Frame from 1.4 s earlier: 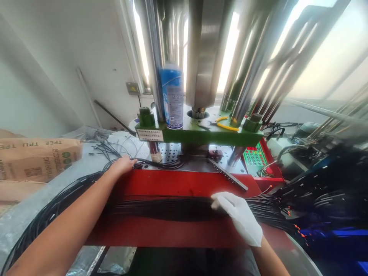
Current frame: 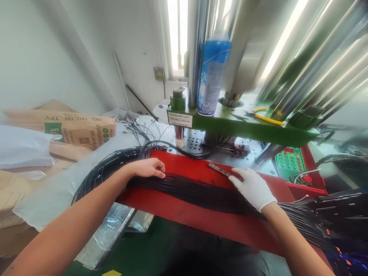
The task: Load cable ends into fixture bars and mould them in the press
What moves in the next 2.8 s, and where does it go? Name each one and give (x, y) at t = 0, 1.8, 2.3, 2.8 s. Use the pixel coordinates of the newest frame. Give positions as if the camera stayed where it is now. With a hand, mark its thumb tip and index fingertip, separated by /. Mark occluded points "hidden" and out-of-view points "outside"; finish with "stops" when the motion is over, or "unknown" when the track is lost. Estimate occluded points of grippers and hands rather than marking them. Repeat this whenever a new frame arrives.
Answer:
bunch of black cables with orange tips: hidden (234, 183) (237, 182) (188, 180)
left hand: (165, 177)/(161, 177) (159, 189)/(161, 183) (160, 182)/(161, 178) (175, 174)/(178, 171)

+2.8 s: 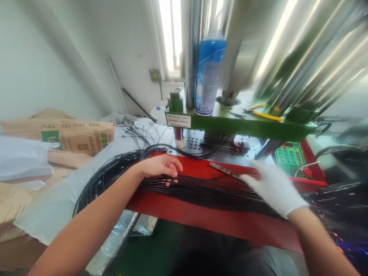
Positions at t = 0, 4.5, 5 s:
bunch of black cables with orange tips: (190, 181) (269, 218) (298, 217)

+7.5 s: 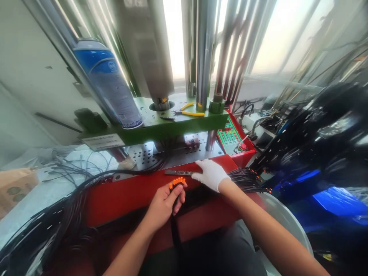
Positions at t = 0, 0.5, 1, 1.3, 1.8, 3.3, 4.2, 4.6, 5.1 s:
metal fixture bar with pins: (185, 173) (196, 165) (193, 155) (196, 160) (195, 161) (193, 161) (193, 157) (191, 157) (189, 157)
bunch of black cables with orange tips: (176, 193) (179, 174) (185, 171) stops
left hand: (184, 186)/(187, 190) (187, 166)/(191, 168) (192, 167)/(191, 174) (195, 171)/(190, 178) (196, 172)/(193, 176) (195, 170)/(191, 175) (190, 164)/(190, 169) (192, 166)/(190, 173) (193, 169)/(191, 172)
right hand: (193, 176)/(194, 169) (205, 170)/(204, 169) (196, 153)/(191, 154) (199, 153)/(194, 149) (198, 155)/(193, 150) (198, 156)/(192, 152) stops

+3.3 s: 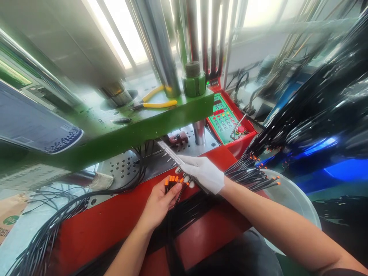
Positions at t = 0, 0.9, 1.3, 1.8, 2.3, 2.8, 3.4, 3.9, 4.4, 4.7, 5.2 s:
metal fixture bar with pins: (181, 164) (179, 160) (177, 160) (176, 161) (172, 165) (178, 163) (177, 164) (174, 169) stops
left hand: (181, 184)/(178, 190) (173, 178)/(175, 181) (176, 179)/(175, 188) (179, 183)/(177, 185) (179, 181)/(178, 186) (170, 178)/(172, 185) (171, 181)/(171, 186) (175, 180)/(174, 187) (165, 178)/(169, 186) (170, 180)/(172, 183) (172, 183)/(174, 184)
right hand: (181, 166)/(175, 157) (183, 165)/(176, 156) (183, 167)/(175, 157) (182, 169)/(174, 159) (180, 174)/(173, 162) (181, 179)/(172, 166) (181, 182)/(171, 171) (181, 181)/(170, 166) (176, 183)/(173, 175) (177, 185)/(170, 169) (177, 187)/(172, 164)

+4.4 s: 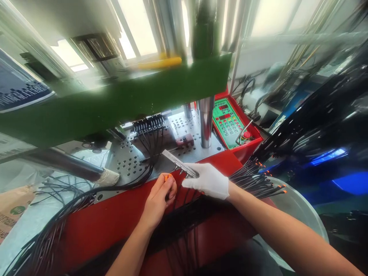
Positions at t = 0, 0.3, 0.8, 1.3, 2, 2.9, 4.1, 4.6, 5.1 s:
metal fixture bar with pins: (184, 166) (186, 167) (184, 169) (182, 170) (183, 167) (181, 170) (150, 219) stops
metal fixture bar with pins: (148, 120) (148, 120) (148, 120) (148, 120) (148, 120) (148, 120) hidden hidden (155, 214)
bunch of black cables with moulded ends: (136, 184) (136, 184) (136, 184) (136, 184) (136, 184) (136, 184) (141, 179) (125, 185) outside
bunch of black cables with orange tips: (174, 189) (176, 188) (177, 189) (177, 189) (180, 187) (181, 188) (202, 199) stops
left hand: (173, 177)/(175, 186) (177, 180)/(178, 183) (179, 183)/(180, 185) (170, 176)/(174, 182) (172, 180)/(177, 178) (175, 182)/(177, 176) (146, 180)/(147, 177) (132, 184)/(134, 189) (109, 233)/(155, 218)
right hand: (184, 184)/(180, 175) (184, 186)/(177, 170) (184, 187)/(179, 165) (186, 188)/(178, 168) (187, 185)/(180, 165) (185, 187)/(182, 164) unknown

